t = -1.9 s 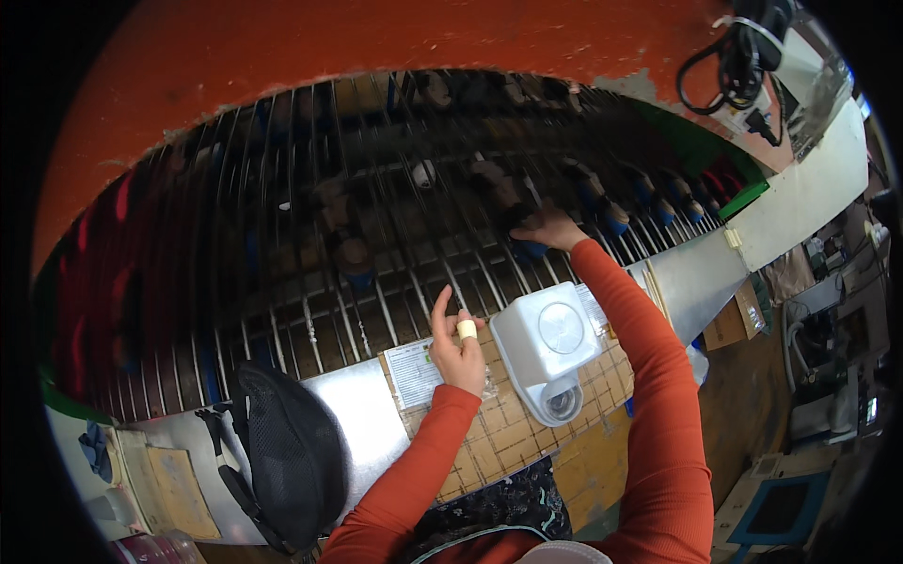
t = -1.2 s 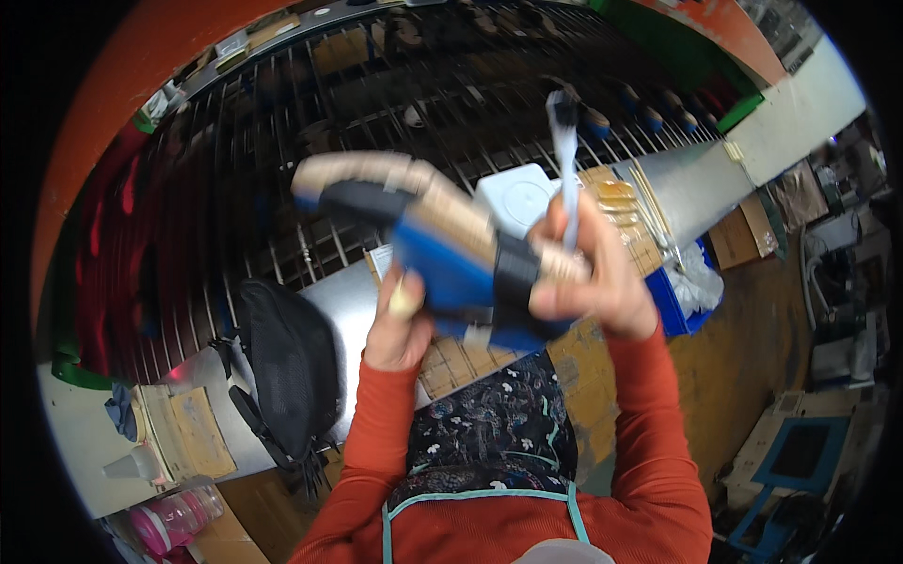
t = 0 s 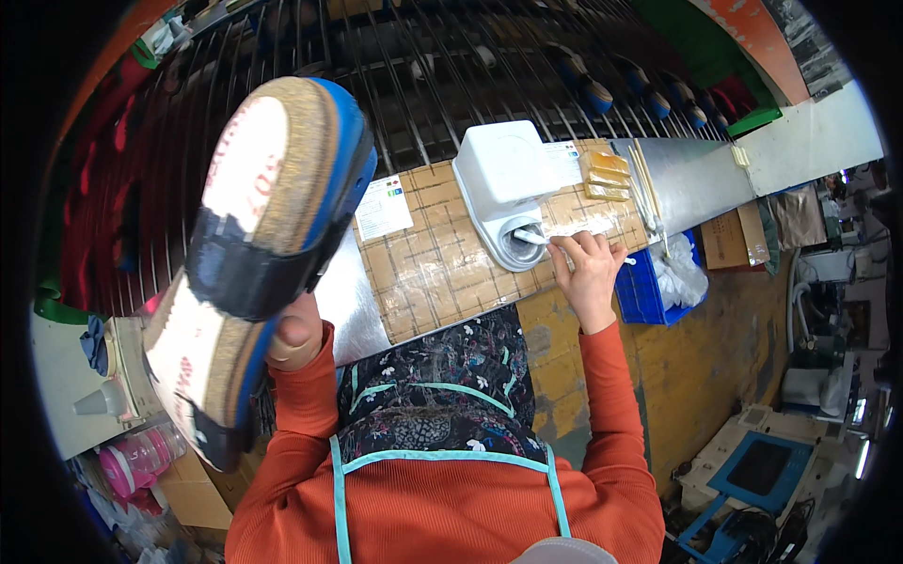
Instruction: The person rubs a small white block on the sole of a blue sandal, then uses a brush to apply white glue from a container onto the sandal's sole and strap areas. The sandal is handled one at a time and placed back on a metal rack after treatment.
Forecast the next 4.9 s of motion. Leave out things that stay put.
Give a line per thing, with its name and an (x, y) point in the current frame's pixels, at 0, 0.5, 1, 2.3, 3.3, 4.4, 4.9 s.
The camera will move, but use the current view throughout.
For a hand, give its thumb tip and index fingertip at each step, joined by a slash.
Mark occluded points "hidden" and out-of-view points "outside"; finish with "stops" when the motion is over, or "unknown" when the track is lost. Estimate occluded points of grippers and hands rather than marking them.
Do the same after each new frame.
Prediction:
black-strapped sandal on blue last: (261, 261) (340, 278) (427, 255) (421, 239) (427, 236) (416, 221) (419, 220)
white glue brush with black bristles: (559, 244) (555, 256) (523, 230) (496, 199) (503, 201) (489, 239) (489, 210)
left hand: (260, 335)/(233, 221) (317, 249)/(288, 189) (426, 227)/(393, 193) (410, 216)/(413, 194) (418, 202)/(405, 180) (408, 195)/(409, 174) (408, 194)/(417, 174)
right hand: (554, 246)/(557, 244) (563, 255)/(557, 264) (529, 243)/(539, 220) (505, 212)/(508, 193) (518, 201)/(519, 180) (499, 247)/(501, 227) (497, 231)/(506, 207)

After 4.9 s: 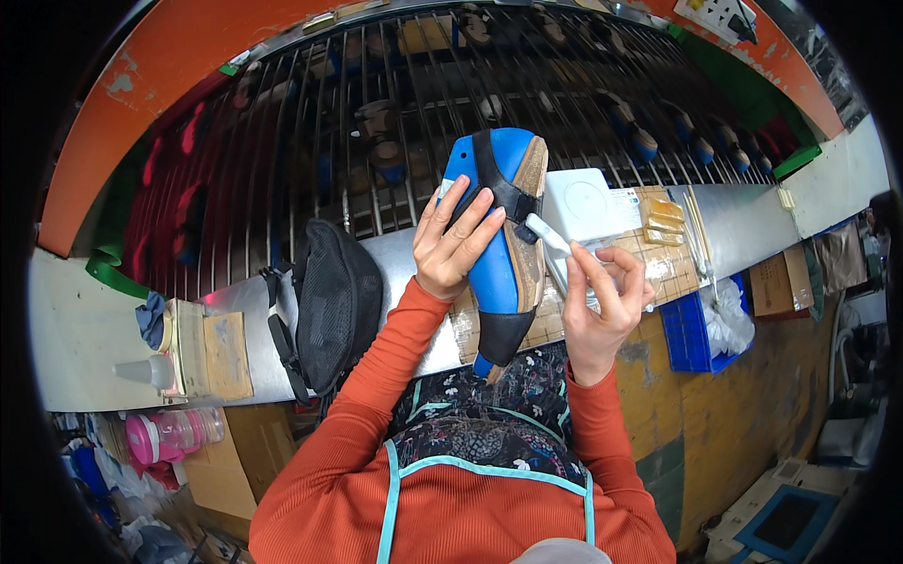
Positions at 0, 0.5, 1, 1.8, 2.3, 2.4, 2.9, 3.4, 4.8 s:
black-strapped sandal on blue last: (501, 251) (503, 251) (502, 253) (500, 246) (498, 242) (496, 237) (486, 229) (488, 226) (482, 210)
white glue brush with black bristles: (563, 247) (566, 241) (566, 247) (571, 240) (564, 257) (562, 262) (553, 279) (565, 268) (552, 283)
right hand: (568, 266)/(577, 244) (571, 256)/(580, 240) (573, 258)/(576, 241) (581, 253)/(583, 235) (572, 263)/(573, 250) (570, 268)/(572, 254) (559, 286)/(562, 270) (571, 276)/(573, 261) (554, 291)/(559, 275)

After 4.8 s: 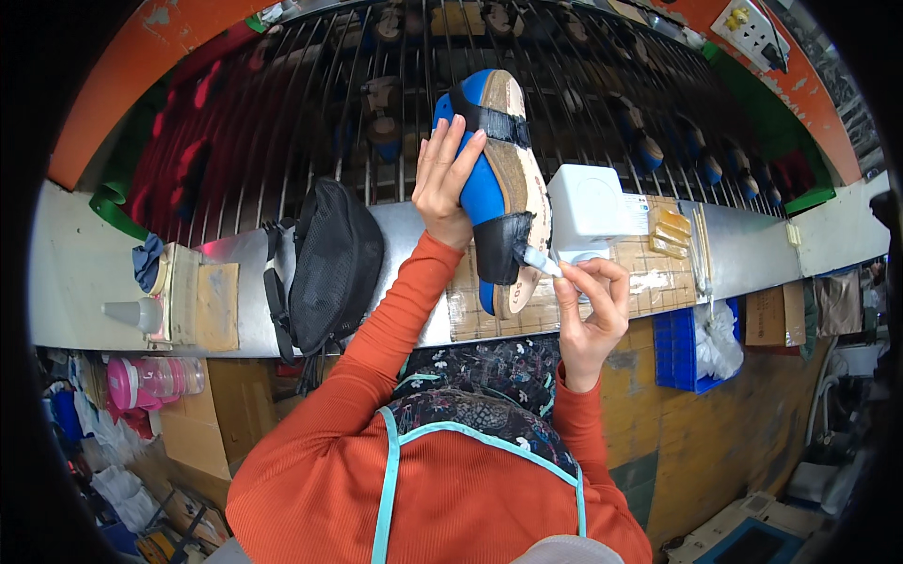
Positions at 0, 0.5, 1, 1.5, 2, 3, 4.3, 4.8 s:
black-strapped sandal on blue last: (497, 189) (500, 187) (485, 195) (481, 196) (492, 193) (518, 221) (524, 278) (517, 300)
white glue brush with black bristles: (556, 271) (557, 282) (546, 290) (545, 266) (554, 276) (561, 206) (549, 261) (551, 280)
left hand: (485, 163)/(484, 131) (489, 156)/(487, 120) (470, 180)/(467, 136) (469, 187)/(470, 143) (480, 187)/(480, 141) (501, 245)/(505, 193) (504, 357)/(536, 317) (499, 375)/(540, 334)
right hand: (556, 279)/(564, 264) (561, 284)/(569, 267) (549, 301)/(553, 286) (552, 281)/(558, 265) (549, 285)/(555, 269) (565, 224)/(567, 204) (550, 269)/(548, 253) (551, 286)/(548, 269)

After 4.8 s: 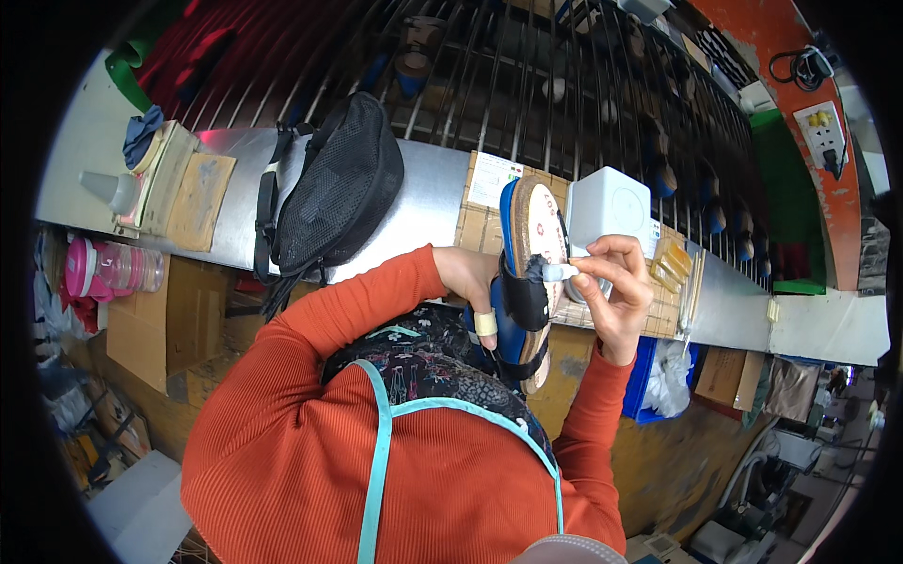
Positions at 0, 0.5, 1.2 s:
black-strapped sandal on blue last: (525, 279) (503, 287) (514, 215)
white glue brush with black bristles: (571, 271) (557, 263) (585, 228)
left hand: (487, 349)/(536, 320) (479, 336)/(524, 308) (518, 199)/(527, 178)
right hand: (570, 276)/(573, 260) (572, 269)/(574, 254) (580, 247)/(592, 236)

